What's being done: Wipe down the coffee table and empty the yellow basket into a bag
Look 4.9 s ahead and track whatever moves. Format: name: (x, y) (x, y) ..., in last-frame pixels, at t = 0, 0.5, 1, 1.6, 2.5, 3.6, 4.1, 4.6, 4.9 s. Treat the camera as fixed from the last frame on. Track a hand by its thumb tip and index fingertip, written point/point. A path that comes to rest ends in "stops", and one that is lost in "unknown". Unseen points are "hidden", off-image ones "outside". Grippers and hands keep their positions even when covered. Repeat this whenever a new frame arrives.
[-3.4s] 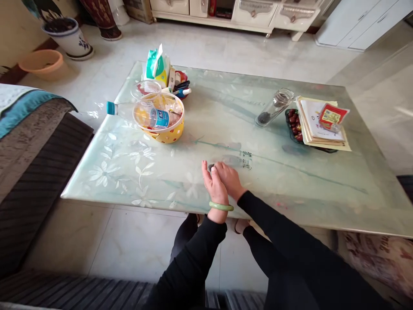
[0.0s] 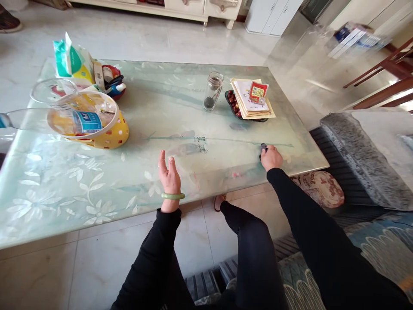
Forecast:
small dark cleaning cloth: (263, 149) (237, 151) (172, 150) (246, 138) (198, 120) (225, 113) (229, 128) (218, 117) (215, 132)
left hand: (170, 155)/(164, 150) (178, 156)/(174, 149) (172, 155)/(168, 151) (181, 156)/(175, 152) (184, 157)/(176, 152) (193, 159)/(186, 153) stops
right hand: (262, 150)/(264, 148) (237, 153)/(239, 151) (170, 155)/(171, 154) (246, 140)/(249, 139) (198, 124)/(196, 123) (223, 121)/(218, 115) (231, 137)/(223, 132) (216, 126)/(212, 120) (217, 141)/(209, 135)

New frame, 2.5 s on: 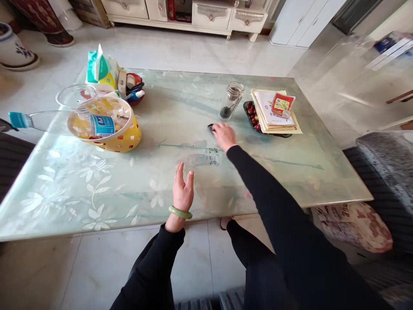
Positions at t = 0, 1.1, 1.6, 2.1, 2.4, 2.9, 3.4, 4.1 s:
small dark cleaning cloth: (212, 128) (242, 124) (245, 140) (233, 127) (229, 143) (232, 130) (192, 147) (218, 131)
left hand: (192, 169)/(184, 161) (202, 172)/(195, 163) (200, 171)/(194, 163) (200, 171)/(194, 163) (201, 172)/(195, 163) (197, 172)/(192, 163) (202, 170)/(197, 162) (194, 170)/(189, 161)
right hand: (211, 133)/(210, 131) (239, 132)/(234, 125) (246, 150)/(238, 143) (231, 136)/(227, 129) (230, 153)/(222, 146) (234, 134)/(233, 126) (197, 149)/(191, 143) (218, 137)/(215, 131)

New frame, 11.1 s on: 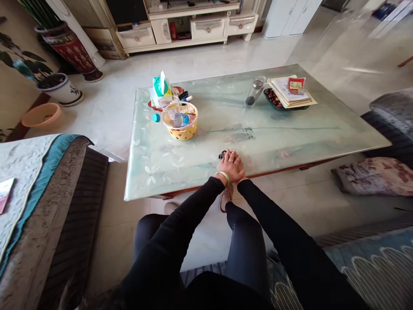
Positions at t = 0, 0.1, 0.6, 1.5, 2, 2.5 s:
small dark cleaning cloth: (226, 158) (226, 158) (232, 127) (232, 133) (234, 131) (235, 152)

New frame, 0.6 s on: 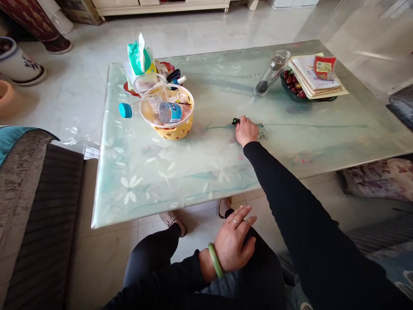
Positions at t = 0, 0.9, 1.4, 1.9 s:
small dark cleaning cloth: (237, 122) (238, 130) (239, 128) (241, 156)
left hand: (253, 240)/(260, 218) (247, 233)/(251, 216) (243, 228)/(249, 210) (239, 221)/(245, 206)
right hand: (238, 124)/(239, 122) (240, 132)/(242, 131) (241, 130)/(243, 129) (243, 157)/(243, 155)

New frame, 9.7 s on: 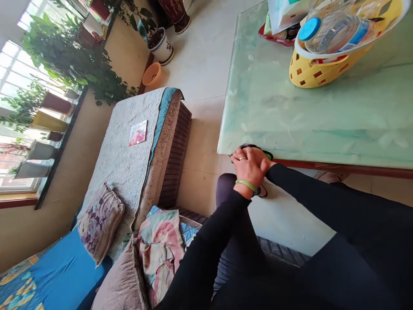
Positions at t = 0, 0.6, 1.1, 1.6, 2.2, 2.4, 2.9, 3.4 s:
small dark cleaning cloth: (257, 151) (249, 148) (236, 138) (240, 136) (245, 134) (248, 119) (245, 94) (235, 130)
left hand: (262, 160)/(246, 149) (254, 154)/(242, 144) (244, 138)/(237, 131) unknown

